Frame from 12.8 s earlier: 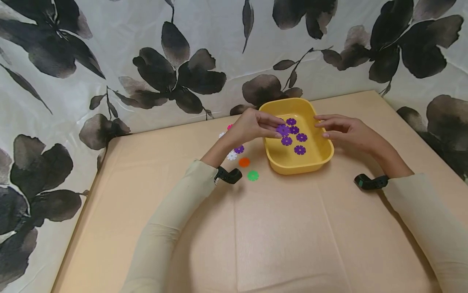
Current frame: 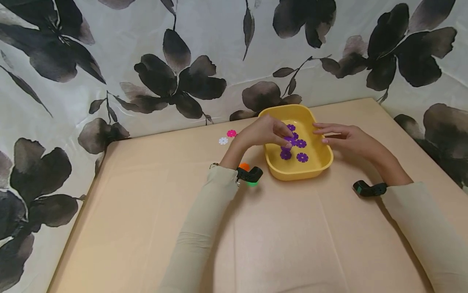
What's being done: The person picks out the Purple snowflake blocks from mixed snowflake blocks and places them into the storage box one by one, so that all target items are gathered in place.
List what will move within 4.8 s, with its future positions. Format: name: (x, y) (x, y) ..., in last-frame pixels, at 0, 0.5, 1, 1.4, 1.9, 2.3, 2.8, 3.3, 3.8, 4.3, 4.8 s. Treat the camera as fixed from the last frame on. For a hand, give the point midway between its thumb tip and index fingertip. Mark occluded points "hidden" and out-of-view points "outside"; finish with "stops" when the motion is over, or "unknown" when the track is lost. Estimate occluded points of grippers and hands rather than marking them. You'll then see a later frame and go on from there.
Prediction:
purple snowflake block: (289, 142) (298, 134) (305, 129) (297, 133) (298, 140) (296, 145) (300, 152) stops
left hand: (291, 142) (298, 134) (308, 129) (299, 133) (300, 141) (300, 146) (305, 153) (299, 139) (257, 123) (234, 141) (237, 152)

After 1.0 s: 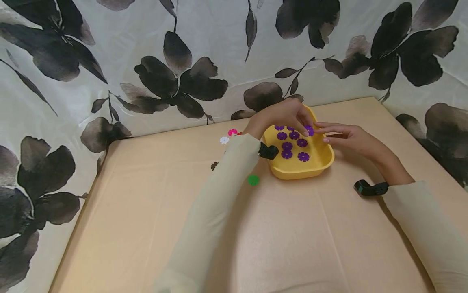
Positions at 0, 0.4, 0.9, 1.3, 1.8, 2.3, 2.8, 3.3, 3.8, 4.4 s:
purple snowflake block: (308, 130) (299, 134) (301, 142) (298, 147) (303, 154) stops
left hand: (311, 131) (301, 135) (302, 142) (302, 148) (307, 155) (302, 140) (259, 125) (236, 143) (239, 153) (240, 155)

